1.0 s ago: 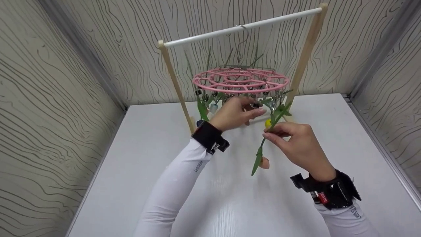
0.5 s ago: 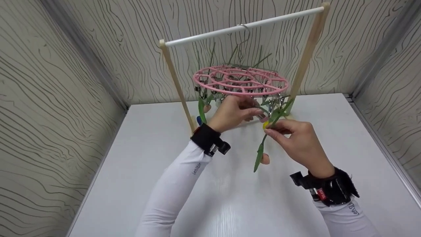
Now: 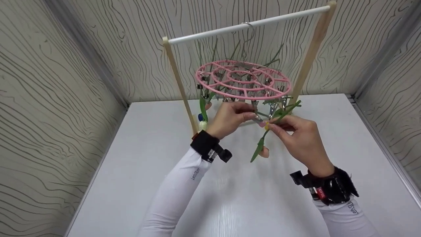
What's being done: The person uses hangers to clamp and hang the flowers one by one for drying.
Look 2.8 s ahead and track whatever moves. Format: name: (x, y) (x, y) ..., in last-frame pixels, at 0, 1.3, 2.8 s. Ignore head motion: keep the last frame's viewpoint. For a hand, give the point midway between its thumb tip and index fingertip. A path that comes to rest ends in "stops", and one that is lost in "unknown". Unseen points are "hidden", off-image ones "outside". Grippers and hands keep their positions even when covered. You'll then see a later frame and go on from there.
peach tulip with green stem: (267, 131) (266, 128) (256, 118)
left hand: (261, 119) (263, 123) (254, 112)
right hand: (273, 130) (274, 124) (289, 143)

